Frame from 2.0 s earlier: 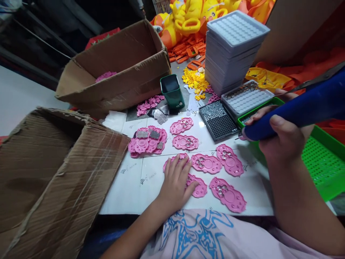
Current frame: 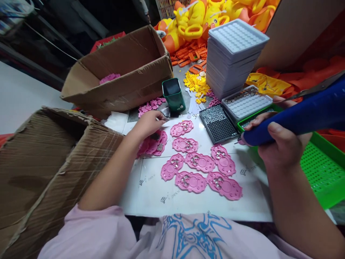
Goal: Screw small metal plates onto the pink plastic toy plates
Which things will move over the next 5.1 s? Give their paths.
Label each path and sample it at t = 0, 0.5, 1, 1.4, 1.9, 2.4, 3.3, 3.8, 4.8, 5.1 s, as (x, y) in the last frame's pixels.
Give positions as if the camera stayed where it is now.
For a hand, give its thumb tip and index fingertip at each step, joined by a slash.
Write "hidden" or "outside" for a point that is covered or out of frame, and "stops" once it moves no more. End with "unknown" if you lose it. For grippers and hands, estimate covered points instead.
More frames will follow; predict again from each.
blue electric screwdriver: (299, 117) (296, 117) (300, 117) (307, 115) (311, 113) (308, 113) (327, 110) outside (297, 51) (296, 51)
pink plastic toy plate: (224, 186) (224, 186) (224, 186) (224, 186) (224, 186) (224, 186) (229, 187) (229, 188) (232, 189) (232, 189)
small metal plate: (163, 119) (187, 148) (198, 163) (201, 166) (205, 167) (212, 177) (216, 180) (218, 181) hidden hidden
left hand: (165, 123)/(165, 123) (187, 150)/(191, 139) (200, 170)/(200, 158) (200, 173)/(204, 157) (203, 173)/(204, 162) (206, 171)/(215, 168) (224, 188)/(222, 184) (219, 186)/(219, 184) (220, 187)/(220, 186) (220, 186)/(222, 186)
right hand: (265, 125)/(279, 105) (265, 125)/(276, 105) (265, 125)/(275, 101) (266, 126)/(273, 114) (269, 127)/(278, 103) (270, 127)/(279, 102) (277, 122)/(280, 118) (284, 104)/(293, 81) (249, 81)/(250, 80) (247, 82)/(248, 83)

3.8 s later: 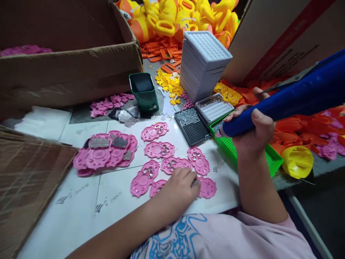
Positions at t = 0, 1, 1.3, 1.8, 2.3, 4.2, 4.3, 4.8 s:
blue electric screwdriver: (288, 99) (255, 73) (254, 73) (269, 80) (261, 167) (230, 177) (234, 180) (253, 129)
left hand: (196, 188)/(196, 186) (197, 189)/(197, 188) (197, 188)/(198, 187) (197, 187)/(199, 184) (195, 185)/(200, 183) (200, 187)/(199, 193) (200, 186)/(198, 194) (196, 188)/(199, 188)
right hand: (249, 113)/(254, 96) (222, 91)/(221, 89) (220, 91)/(220, 92) (239, 91)/(236, 94) (275, 184)/(265, 140) (229, 200)/(221, 177) (229, 203)/(221, 178) (257, 124)/(259, 103)

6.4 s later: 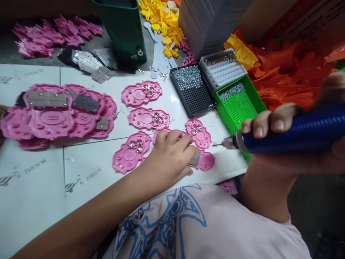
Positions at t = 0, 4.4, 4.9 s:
blue electric screwdriver: (296, 134) (259, 202) (260, 207)
small metal plate: (195, 158) (199, 165) (199, 165)
left hand: (191, 167)/(189, 153) (199, 172)/(195, 160) (197, 171)/(195, 160)
right hand: outside/(344, 84) (270, 224)/(241, 217) (254, 232)/(242, 220)

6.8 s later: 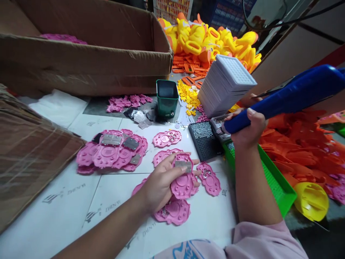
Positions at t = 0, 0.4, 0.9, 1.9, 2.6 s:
blue electric screwdriver: (283, 98) (272, 143) (255, 145) (263, 160) (274, 101)
right hand: (249, 110)/(249, 108) (332, 144)/(303, 89) (300, 153)/(264, 102) unknown

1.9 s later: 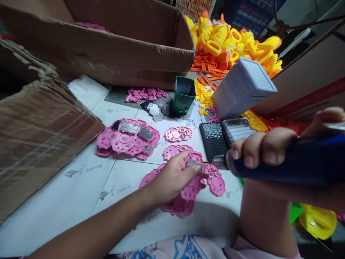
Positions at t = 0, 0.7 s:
blue electric screwdriver: (294, 163) (297, 109)
right hand: outside/(326, 116) (261, 118)/(263, 117)

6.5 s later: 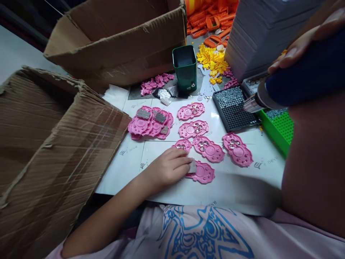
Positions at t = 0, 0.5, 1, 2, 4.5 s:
blue electric screwdriver: hidden hidden outside outside (262, 156)
pink plastic toy plate: (199, 171) (199, 171) (204, 178) (213, 180) (213, 181)
small metal plate: (192, 167) (194, 168) (199, 171) (210, 179) (216, 172)
left hand: (188, 167)/(190, 171) (198, 177)/(198, 171) (204, 192)/(205, 189) (204, 183)/(211, 185) (214, 175)/(209, 179)

